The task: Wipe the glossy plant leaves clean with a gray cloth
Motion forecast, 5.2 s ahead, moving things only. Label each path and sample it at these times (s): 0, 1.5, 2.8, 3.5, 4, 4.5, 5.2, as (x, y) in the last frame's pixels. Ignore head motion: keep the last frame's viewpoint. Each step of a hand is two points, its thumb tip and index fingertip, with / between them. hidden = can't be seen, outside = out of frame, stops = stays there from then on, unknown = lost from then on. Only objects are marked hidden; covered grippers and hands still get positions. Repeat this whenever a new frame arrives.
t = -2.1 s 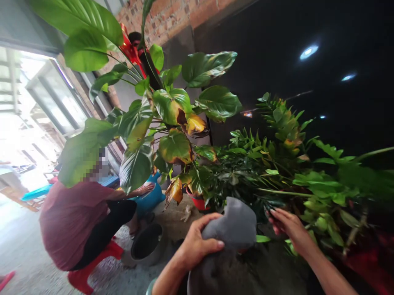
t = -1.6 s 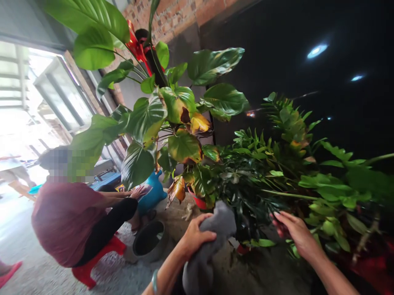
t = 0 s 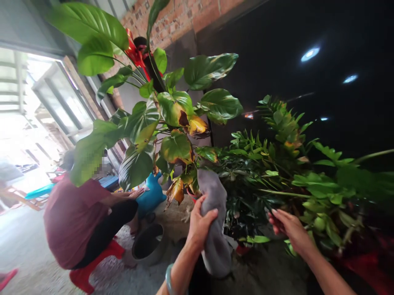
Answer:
gray cloth: (215, 221) (213, 186) (205, 199) (221, 230) (229, 189) (239, 181) (243, 241)
left hand: (222, 217)/(212, 200) (212, 192)/(206, 172) (205, 190)/(197, 180) (228, 220)/(222, 207) (230, 203)/(226, 187) (241, 197)/(236, 177) (247, 242)/(248, 222)

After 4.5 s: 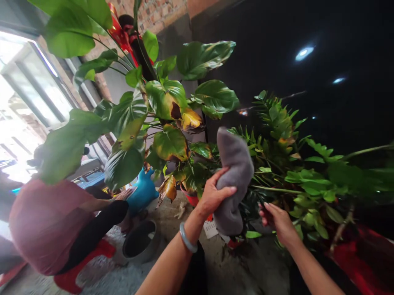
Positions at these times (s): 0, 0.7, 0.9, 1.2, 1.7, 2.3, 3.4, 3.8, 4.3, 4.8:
gray cloth: (233, 179) (236, 239) (206, 190) (209, 233) (206, 210) (213, 213) (229, 183) (243, 191) (236, 207) (223, 244)
left hand: (235, 195)/(230, 174) (240, 241)/(241, 219) (204, 195)/(203, 174) (214, 222)/(212, 209) (211, 204)/(208, 192) (216, 210)/(212, 199) (234, 189)/(229, 174) (241, 199)/(239, 178) (226, 219)/(230, 199) (219, 251)/(218, 230)
right hand: (260, 205)/(259, 208) (261, 208)/(266, 214) (260, 208)/(262, 212) (258, 208)/(260, 211) (258, 206)/(257, 208) (260, 206)/(261, 210) (260, 206)/(259, 209) (263, 206)/(264, 210) (264, 208)/(265, 212) (260, 206)/(261, 211)

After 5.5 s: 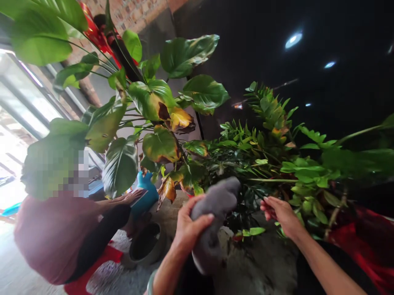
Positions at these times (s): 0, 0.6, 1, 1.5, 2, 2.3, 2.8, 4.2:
gray cloth: (212, 220) (203, 193) (240, 209) (240, 207) (249, 210) (232, 169) (235, 197) (212, 230)
left hand: (214, 219)/(207, 201) (203, 197)/(195, 182) (238, 234)/(236, 211) (239, 228)/(239, 207) (248, 221)/(254, 202) (233, 179)/(229, 159) (232, 207)/(233, 185) (213, 229)/(209, 208)

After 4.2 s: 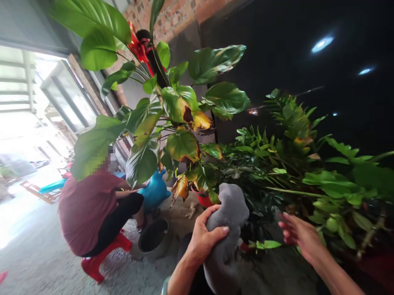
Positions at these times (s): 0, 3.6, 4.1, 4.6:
gray cloth: (226, 232) (234, 193) (237, 207) (243, 204)
left hand: (228, 230)/(223, 210) (221, 197)/(221, 206) stops
right hand: (281, 216)/(281, 219) (230, 192)/(238, 189) (233, 204)/(240, 200) unknown

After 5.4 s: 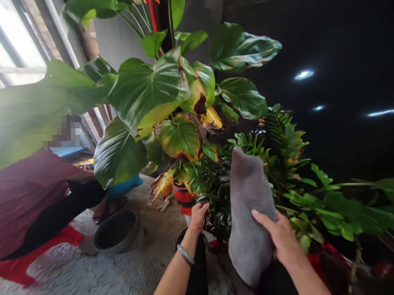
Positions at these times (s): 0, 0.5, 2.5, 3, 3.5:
gray cloth: (251, 215) (273, 227) (215, 233) (217, 241) (231, 246)
right hand: (254, 215)/(253, 212) (277, 222)/(273, 219) (215, 220)/(212, 213) (216, 234)/(211, 225) (238, 244)/(231, 232)

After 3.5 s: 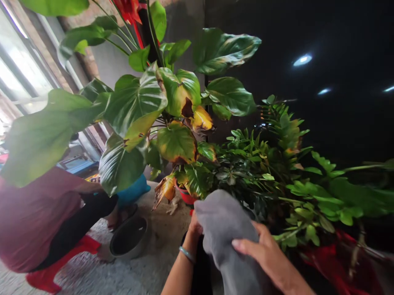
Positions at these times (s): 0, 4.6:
gray cloth: (229, 240) (229, 224)
right hand: (235, 238)/(230, 227) (227, 208)/(225, 208)

